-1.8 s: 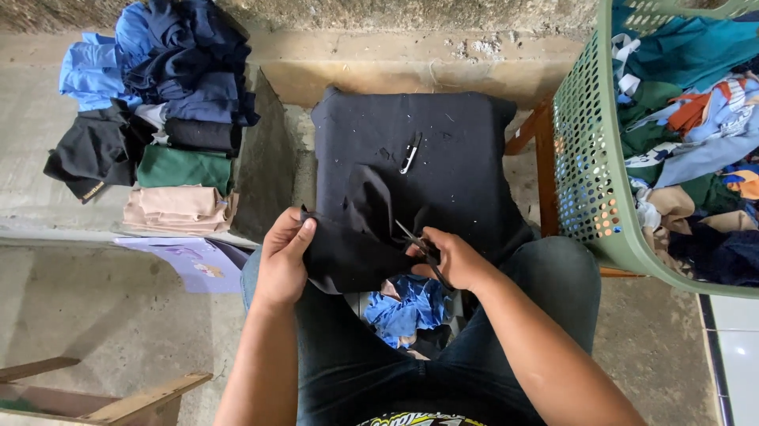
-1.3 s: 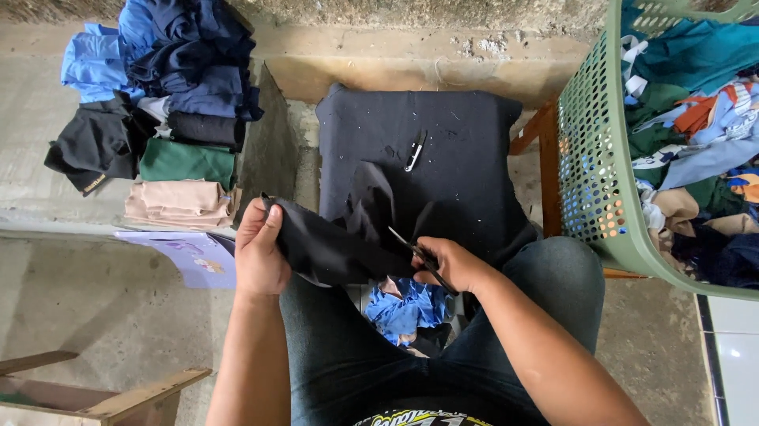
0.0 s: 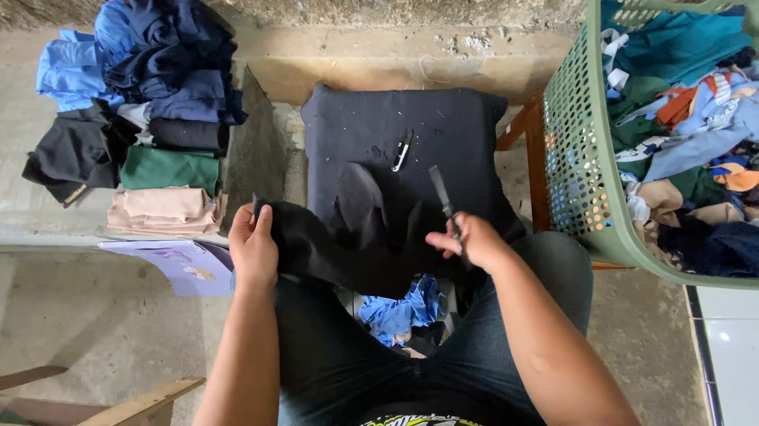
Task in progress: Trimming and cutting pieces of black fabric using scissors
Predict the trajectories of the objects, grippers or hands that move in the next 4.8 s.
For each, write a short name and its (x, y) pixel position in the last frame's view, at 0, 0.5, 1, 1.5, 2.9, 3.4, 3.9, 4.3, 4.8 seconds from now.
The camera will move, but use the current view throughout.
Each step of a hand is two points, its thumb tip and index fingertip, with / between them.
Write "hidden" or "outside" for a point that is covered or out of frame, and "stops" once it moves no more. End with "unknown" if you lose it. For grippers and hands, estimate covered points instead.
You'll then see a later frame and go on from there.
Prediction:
black fabric piece: (356, 248) (356, 247) (356, 226) (385, 228) (418, 207) (400, 219) (385, 224) (379, 231) (395, 231)
black-handled scissors: (452, 221) (428, 216) (508, 193) (513, 189) (546, 196) (464, 211) (464, 210) (459, 210) (493, 202)
left hand: (261, 210)/(265, 215) (308, 235)/(293, 220) (241, 181)/(238, 181) (342, 218)/(319, 184) (347, 229)/(331, 217) (383, 221)/(381, 216) (338, 205)/(344, 206) (355, 252)/(368, 227) (334, 224)/(335, 188)
right hand: (430, 239)/(450, 237) (427, 246)/(428, 235) (476, 200)/(489, 201) (474, 193)/(489, 193) (504, 187)/(508, 165) (426, 255)/(447, 226) (435, 224)/(449, 221) (440, 206)/(442, 220) (445, 219)/(461, 213)

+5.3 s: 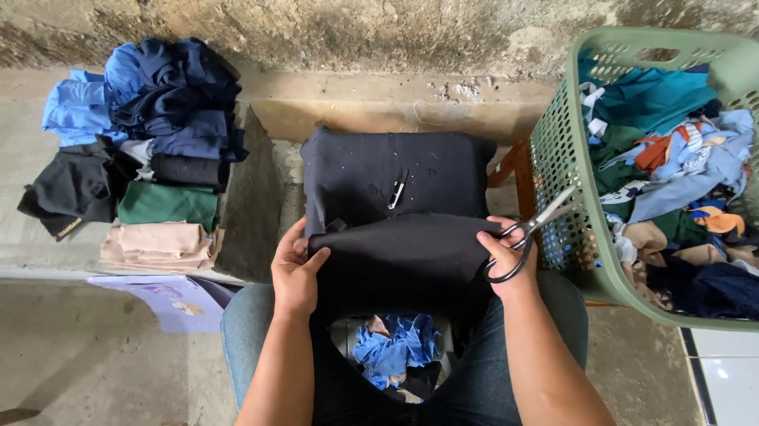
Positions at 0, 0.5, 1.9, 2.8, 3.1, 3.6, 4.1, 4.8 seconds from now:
black fabric piece: (403, 260) (403, 240) (391, 251) (380, 247) (391, 239) (388, 243) (398, 237) (400, 237)
black-handled scissors: (524, 234) (527, 199) (462, 227) (459, 216) (492, 210) (442, 236) (490, 209) (499, 206)
left hand: (326, 250)/(303, 217) (321, 231)/(328, 202) (334, 257)/(328, 267) (326, 238)/(322, 240) (330, 246)/(325, 247) (325, 250)/(322, 240) (327, 266)/(322, 244) (337, 275)/(331, 251)
right hand: (482, 239)/(494, 223) (482, 199)/(495, 190) (457, 243)/(471, 251) (441, 236)/(455, 236) (464, 216)/(481, 220) (438, 268)/(452, 262) (462, 223)/(479, 223) (463, 222)/(484, 223)

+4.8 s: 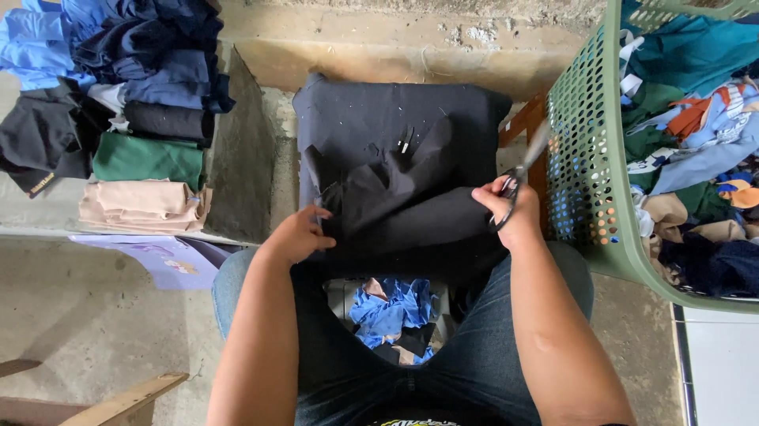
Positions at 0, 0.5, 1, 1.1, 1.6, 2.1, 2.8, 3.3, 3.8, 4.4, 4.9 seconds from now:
black fabric piece: (403, 207) (402, 206) (391, 213) (389, 208) (385, 228) (357, 237) (383, 231) (367, 222) (365, 234) (377, 234) (380, 229)
black-handled scissors: (517, 179) (493, 200) (480, 206) stops
left hand: (334, 246)/(328, 219) (338, 224)/(330, 207) (332, 222)/(321, 212) (345, 230)/(332, 222) (359, 226)/(358, 209) (308, 203)/(310, 199) (361, 221)/(359, 223) (374, 231)/(364, 223) (301, 200)/(305, 203) (281, 197)/(285, 200) (287, 199)/(287, 202)
right hand: (472, 192)/(495, 194) (487, 216)/(505, 212) (477, 219)/(493, 220) (469, 212)/(489, 209) (401, 241)/(407, 232) (371, 325)/(360, 287) (412, 226)/(400, 231) (378, 230)/(386, 234) (417, 222)/(425, 216) (458, 209)/(457, 200) (443, 210)/(473, 180)

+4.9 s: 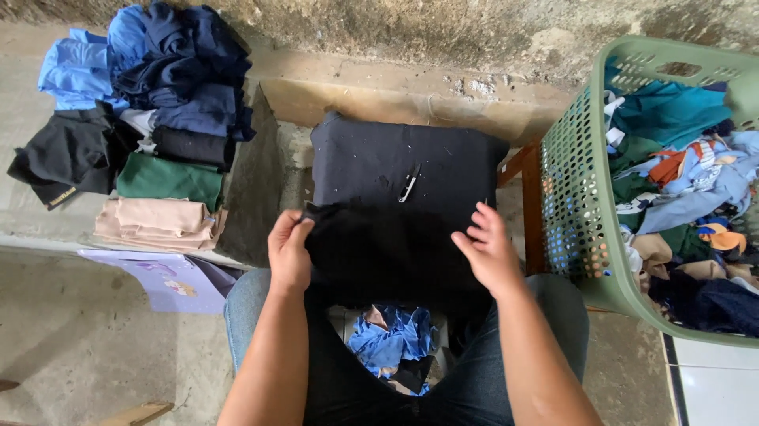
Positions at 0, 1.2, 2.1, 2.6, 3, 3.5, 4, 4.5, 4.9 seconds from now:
black fabric piece: (391, 251) (399, 259) (409, 300) (399, 288) (403, 289) (423, 300) (423, 296) (433, 296) (435, 283)
left hand: (306, 218)/(307, 220) (319, 221)/(325, 229) (406, 270)/(410, 272) (399, 264)/(405, 263) (393, 281)/(400, 274) (436, 307)/(422, 311) (429, 312)/(403, 315) (394, 337)/(356, 327) (365, 320)/(326, 313)
right hand: (452, 235)/(479, 209) (478, 226)/(476, 194) (408, 265)/(406, 262) (394, 279)/(391, 274) (404, 286)/(403, 276) (422, 291)/(422, 251) (428, 287)/(432, 252) (486, 265)/(503, 234) (526, 238)/(545, 217)

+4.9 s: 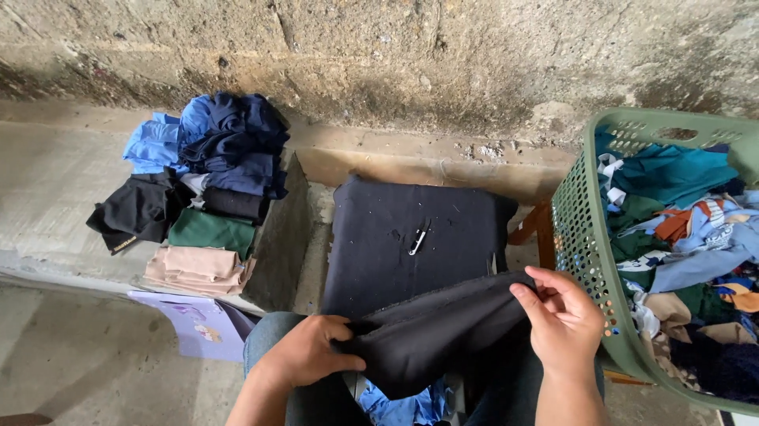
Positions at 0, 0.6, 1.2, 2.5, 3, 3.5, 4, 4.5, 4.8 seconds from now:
black fabric piece: (429, 331) (426, 316) (419, 309) (414, 308) (415, 310) (413, 311) (412, 314) (419, 316) (419, 311)
left hand: (365, 366)/(329, 356) (321, 317)/(307, 312) (327, 288)/(321, 281) (354, 304)/(336, 263) (349, 301)/(359, 295) (335, 295)/(336, 274) (328, 285)/(328, 281) (353, 278)/(343, 274) (357, 299)/(353, 264)
right hand: (515, 290)/(531, 270) (526, 282)/(552, 255) (518, 273)/(522, 269) (468, 290)/(500, 265) (478, 305)/(477, 290) (482, 306)/(487, 273) (501, 284)/(504, 279) (492, 281)/(499, 282) (480, 294)/(480, 278)

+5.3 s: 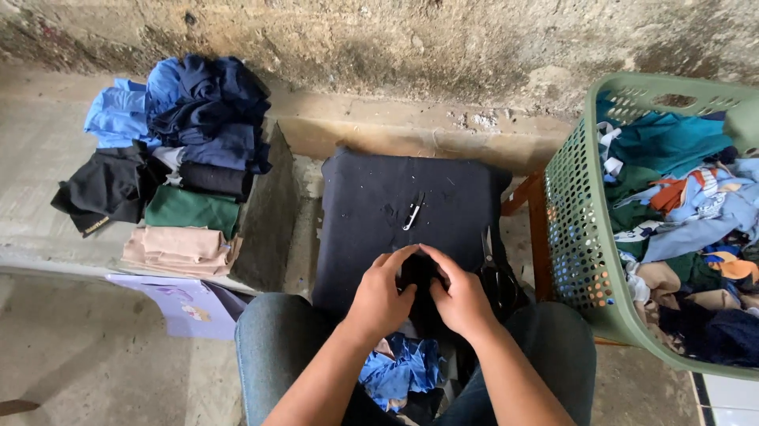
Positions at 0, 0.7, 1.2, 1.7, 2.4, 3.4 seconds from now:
black fabric piece: (421, 290) (420, 301) (420, 300) (429, 319) (402, 296) (405, 310)
left hand: (408, 285)/(414, 246) (398, 307)/(401, 265) (382, 293)/(366, 304) (418, 330)/(415, 318) (388, 297)/(390, 278) (358, 296)/(363, 297)
right hand: (433, 281)/(418, 244) (430, 294)/(432, 244) (448, 280)/(449, 237) (440, 296)/(435, 250) (418, 298)/(415, 282) (444, 293)/(434, 298)

